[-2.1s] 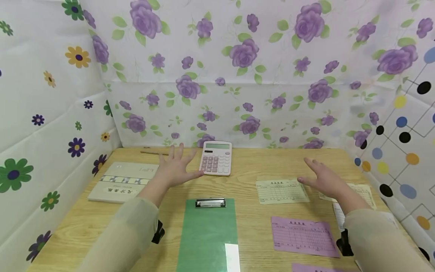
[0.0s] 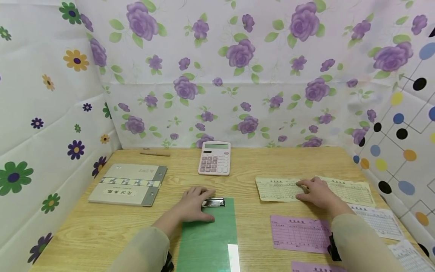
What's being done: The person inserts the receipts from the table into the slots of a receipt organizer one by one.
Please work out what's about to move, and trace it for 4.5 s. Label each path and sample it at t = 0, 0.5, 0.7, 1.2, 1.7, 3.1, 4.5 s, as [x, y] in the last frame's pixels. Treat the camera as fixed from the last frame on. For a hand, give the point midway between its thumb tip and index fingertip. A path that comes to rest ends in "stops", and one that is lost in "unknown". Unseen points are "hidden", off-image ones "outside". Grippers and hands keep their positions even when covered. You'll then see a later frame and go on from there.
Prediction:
green clipboard with metal clip: [208, 236] [208, 237] [208, 237] [208, 237] [211, 235] [216, 240] [216, 241]
pale yellow receipt: [281, 190] [281, 190] [280, 190] [279, 189] [270, 188] [216, 226] [208, 229]
left hand: [213, 202] [213, 204] [213, 204] [213, 205] [210, 203] [202, 203] [204, 204]
right hand: [290, 188] [290, 188] [291, 186] [290, 181] [281, 179] [230, 208] [222, 214]

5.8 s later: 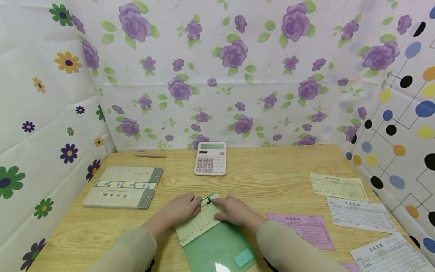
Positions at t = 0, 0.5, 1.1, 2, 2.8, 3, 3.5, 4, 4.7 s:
pink receipt: [304, 229] [304, 229] [304, 229] [301, 230] [287, 216] [287, 216] [285, 214] [281, 211] [273, 203]
right hand: [210, 207] [230, 203] [271, 207] [311, 226] [296, 212] [296, 212] [295, 210] [293, 202] [282, 188]

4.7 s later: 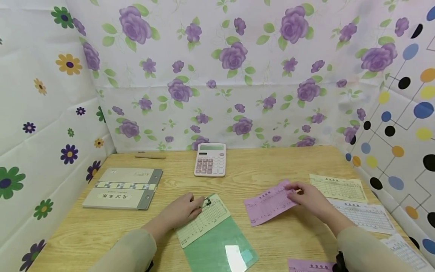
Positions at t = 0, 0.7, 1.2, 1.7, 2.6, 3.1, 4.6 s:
green clipboard with metal clip: [213, 235] [213, 235] [210, 252] [217, 253] [216, 243] [215, 239] [214, 234]
pink receipt: [272, 203] [249, 207] [225, 220] [206, 230] [202, 225] [201, 221] [204, 220]
right hand: [281, 189] [259, 190] [236, 200] [219, 209] [214, 211] [212, 207] [272, 223]

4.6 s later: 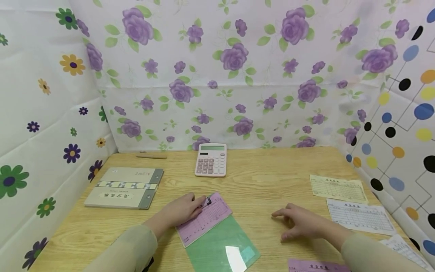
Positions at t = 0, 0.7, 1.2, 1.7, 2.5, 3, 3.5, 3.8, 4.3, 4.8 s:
pink receipt: [319, 266] [318, 264] [308, 252] [302, 246] [298, 235] [297, 228] [294, 227] [292, 223] [287, 224] [284, 221]
right hand: [272, 223] [282, 241] [273, 221] [276, 216] [285, 224] [299, 221] [304, 224] [302, 221] [300, 219] [297, 208]

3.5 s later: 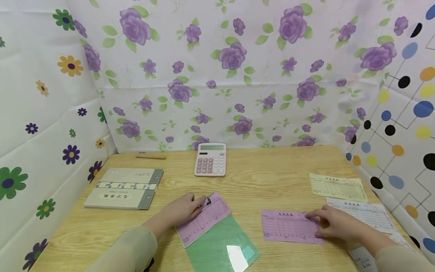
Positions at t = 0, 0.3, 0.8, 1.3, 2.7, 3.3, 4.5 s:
green clipboard with metal clip: [215, 233] [214, 233] [215, 232] [214, 233] [215, 256] [218, 252] [216, 238]
pink receipt: [292, 227] [291, 223] [288, 223] [286, 219] [226, 223] [207, 231] [202, 221]
right hand: [304, 223] [301, 221] [300, 218] [296, 207] [237, 205] [219, 210] [213, 207]

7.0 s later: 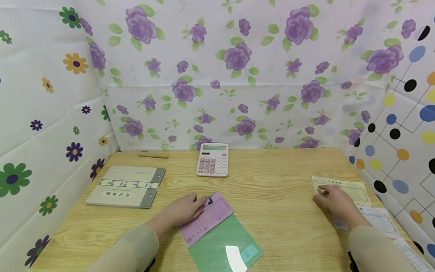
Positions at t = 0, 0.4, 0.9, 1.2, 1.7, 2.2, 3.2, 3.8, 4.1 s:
pale yellow receipt: [341, 190] [325, 189] [301, 193] [301, 193] [301, 193] [299, 193] [302, 195] [297, 188] [291, 184]
right hand: [310, 191] [295, 191] [274, 196] [279, 193] [309, 190] [309, 193] [313, 191] [309, 184] [302, 181]

